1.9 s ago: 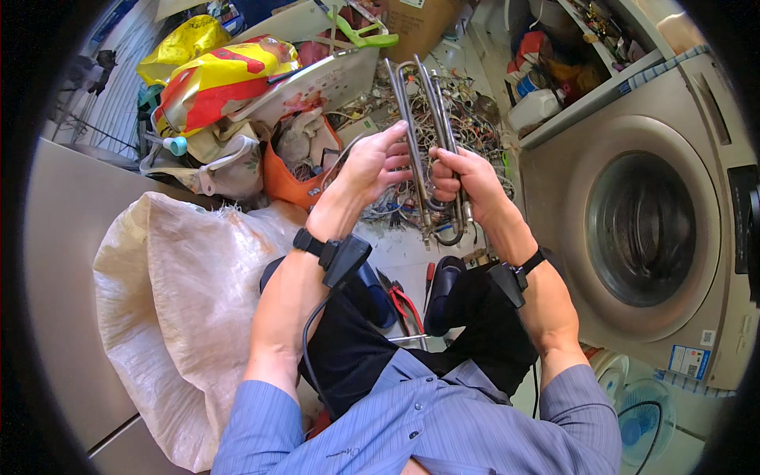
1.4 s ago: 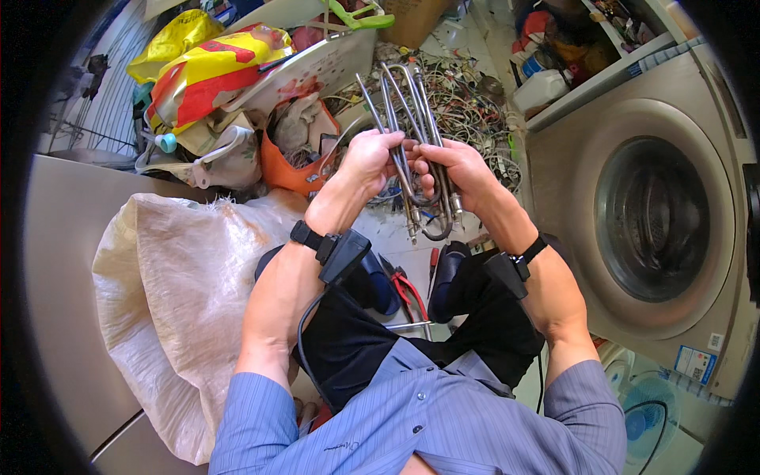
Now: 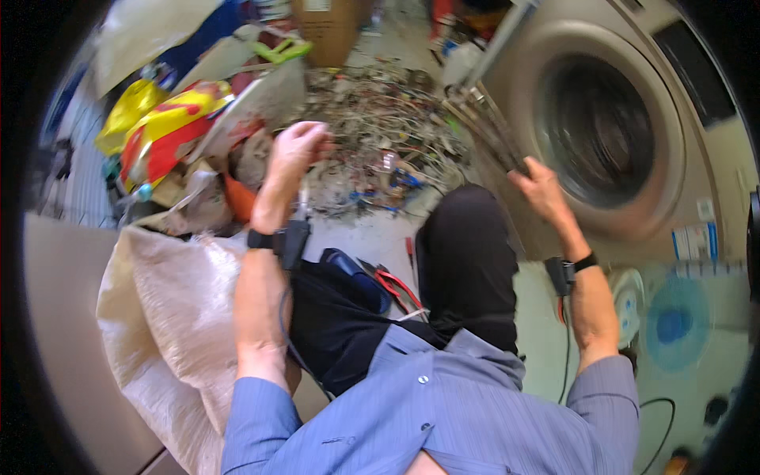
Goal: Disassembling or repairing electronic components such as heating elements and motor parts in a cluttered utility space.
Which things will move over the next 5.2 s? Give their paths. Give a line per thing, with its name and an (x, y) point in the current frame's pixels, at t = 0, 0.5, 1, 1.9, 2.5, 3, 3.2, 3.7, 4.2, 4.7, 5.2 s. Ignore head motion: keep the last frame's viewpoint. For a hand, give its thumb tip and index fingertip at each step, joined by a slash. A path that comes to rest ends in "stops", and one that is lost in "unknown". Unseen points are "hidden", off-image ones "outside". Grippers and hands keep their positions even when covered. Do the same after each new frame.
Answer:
bunch of metal tubular heating elements: (489, 131) (513, 319) (528, 311) (522, 295) hidden hidden hidden hidden hidden hidden hidden
small metal-framed folding stool: (412, 316) (412, 316) (412, 316) (412, 316) (412, 316) (394, 321) (405, 317) stops
left hand: (323, 123)/(327, 123) (314, 155)/(316, 158) (337, 180)/(336, 184) (360, 153)/(355, 157) (343, 104)/(340, 106) (368, 107)/(365, 111) (354, 107)/(354, 109) (346, 115)/(344, 121) (357, 91)/(357, 98) (314, 92)/(315, 99) (320, 101)/(321, 104)
right hand: (511, 170)/(516, 164) (506, 336)/(509, 338) (518, 326)/(521, 326) (477, 280)/(479, 278) (484, 293)/(486, 287) (485, 315)/(486, 310) (490, 310)/(490, 304) (486, 282)/(484, 271) (494, 109)/(484, 97) (385, 265)/(391, 259) (368, 191)/(369, 187)

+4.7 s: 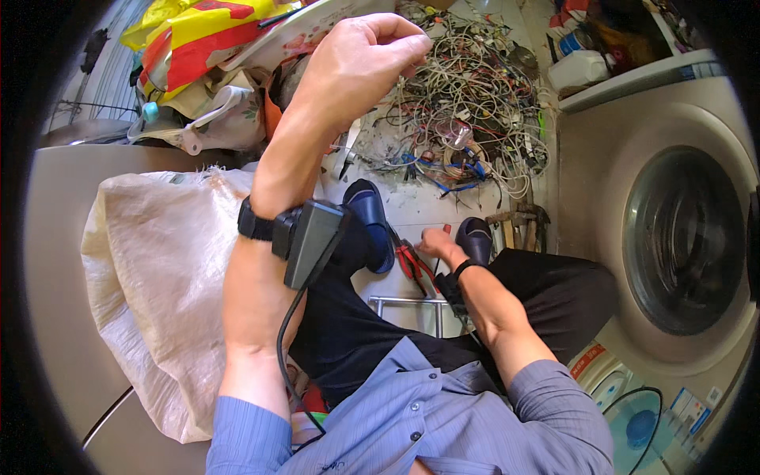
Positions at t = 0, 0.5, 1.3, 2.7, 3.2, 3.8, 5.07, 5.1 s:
small motor rotor with copper windings: (426, 159) (433, 158) (445, 156) (471, 86) (419, 67) (388, 62) (442, 120) (443, 119)
blue lanyard with clear plastic badge holder: (465, 158) (465, 158) (465, 158) (462, 123) (431, 188) (453, 197) (476, 157) (478, 159)
left hand: (422, 42)/(419, 50) (427, 59)/(426, 60) (432, 62)/(426, 64) (471, 48)/(472, 51) (423, 16)/(427, 24) outside/(399, 14) (481, 125)/(472, 125) (477, 127)/(468, 129)
right hand: (416, 242)/(426, 237) (432, 159)/(434, 154) (442, 163)/(442, 137) (470, 99)/(477, 60) (485, 114)/(486, 97) (476, 195)/(481, 194) (482, 109)/(476, 100) (477, 117)/(470, 105)

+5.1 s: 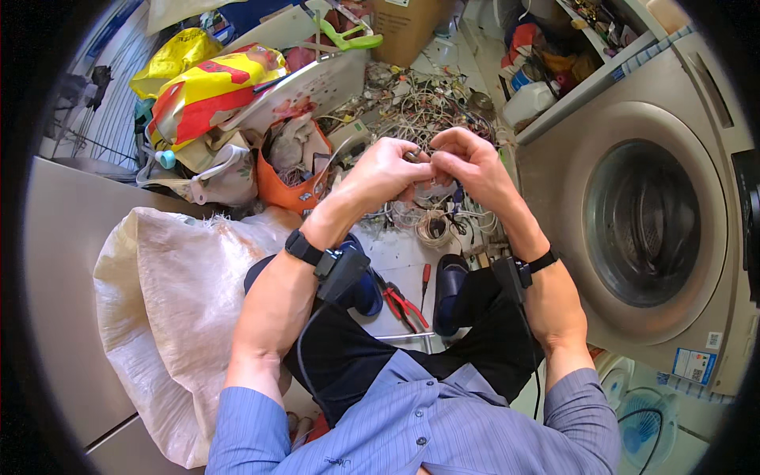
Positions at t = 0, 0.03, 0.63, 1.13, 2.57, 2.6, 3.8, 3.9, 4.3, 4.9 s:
small motor rotor with copper windings: (410, 166) (411, 165) (334, 130) (354, 166) (290, 130) (290, 133) (374, 154) (371, 155) (378, 161) (386, 153)
blue lanyard with clear plastic badge holder: (437, 190) (439, 191) (382, 143) (402, 170) (347, 130) (345, 131) (400, 161) (400, 167) (425, 170) (428, 169)
left hand: (440, 166)/(434, 167) (437, 168)/(431, 171) (354, 96)/(364, 99) (393, 138)/(395, 141) (291, 83)/(299, 79) (292, 83)/(300, 79) (380, 105)/(382, 107) (382, 105)/(386, 108) (410, 129)/(407, 136) (417, 142)/(414, 144)
right hand: (440, 153)/(435, 147) (437, 160)/(431, 152) (450, 200)/(443, 192) (454, 197)/(451, 191) (449, 184)/(440, 180) (447, 184)/(438, 180) (411, 171)/(401, 142) (404, 176)/(398, 159) (430, 165)/(426, 166) (470, 141)/(459, 122)

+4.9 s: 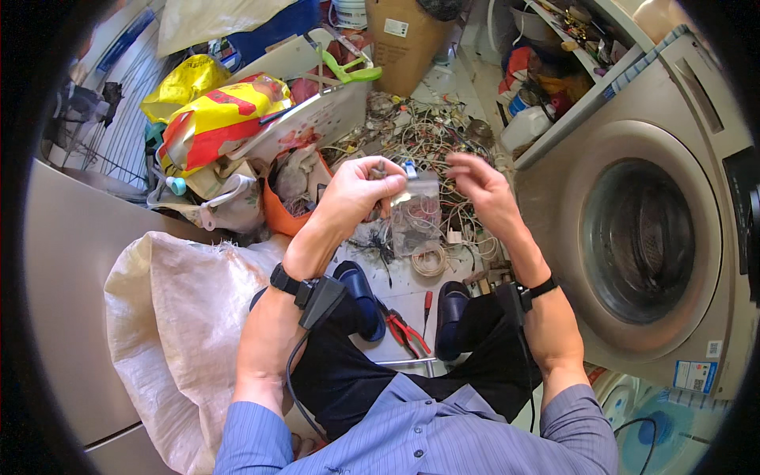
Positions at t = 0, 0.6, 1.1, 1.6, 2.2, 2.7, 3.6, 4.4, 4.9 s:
small motor rotor with copper windings: (376, 190) (351, 150) (417, 174) (436, 216) (418, 173) (414, 174) (420, 182) (395, 213) (419, 198)
blue lanyard with clear plastic badge holder: (414, 204) (410, 181) (465, 207) (558, 270) hidden hidden hidden hidden hidden
left hand: (405, 178)/(403, 180) (372, 138)/(372, 138) (450, 177)/(452, 172) (467, 172)/(468, 175) (417, 133)/(433, 143) (421, 141)/(428, 146) (421, 136)/(437, 140) (406, 159)/(418, 160) (431, 207)/(423, 176)
right hand: (457, 174)/(446, 155) (450, 235)/(454, 235) (475, 178)/(474, 163) (558, 224)/(559, 215) unknown

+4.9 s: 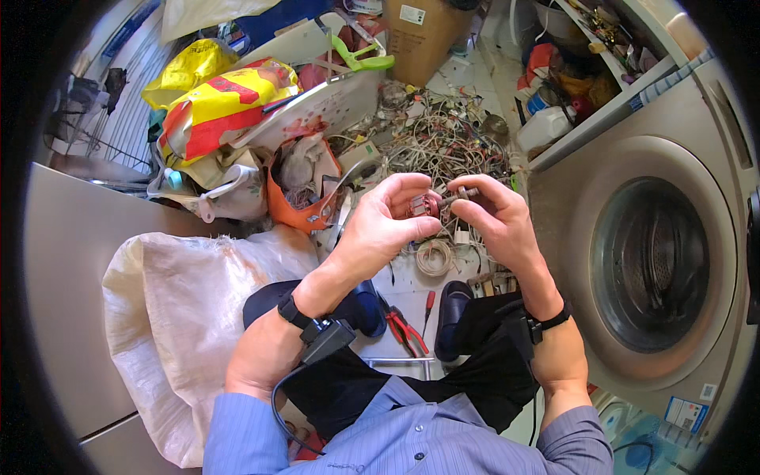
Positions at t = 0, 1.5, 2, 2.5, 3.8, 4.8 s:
small motor rotor with copper windings: (427, 207) (422, 194) (431, 178) (417, 175) (425, 194) (428, 208)
left hand: (439, 219)/(434, 182) (416, 189)/(423, 176) (427, 170)/(431, 166) (422, 173)/(421, 164) (432, 212)/(438, 175) (445, 213)/(441, 201)
right hand: (457, 202)/(454, 186) (437, 222)/(425, 226) (453, 188)/(438, 207) (447, 188)/(435, 190) (449, 211)/(445, 201) (453, 218)/(458, 200)

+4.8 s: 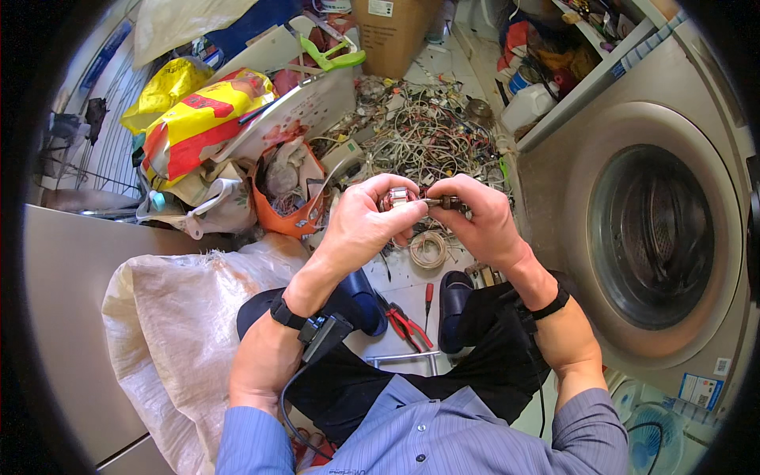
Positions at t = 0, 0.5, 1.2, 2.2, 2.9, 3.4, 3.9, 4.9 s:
left hand: (421, 204)/(418, 192) (416, 204)/(412, 194) (416, 210)/(408, 194) (407, 198)/(414, 206) (409, 192)/(413, 201) (407, 189)/(412, 203) (406, 192)/(409, 210) (406, 193)/(411, 210)
right hand: (432, 208)/(434, 189) (432, 207)/(430, 183) (434, 208)/(427, 192) (430, 209)/(431, 178) (427, 221)/(425, 204) (428, 214)/(430, 201) (430, 207)/(427, 193) (432, 207)/(432, 193)

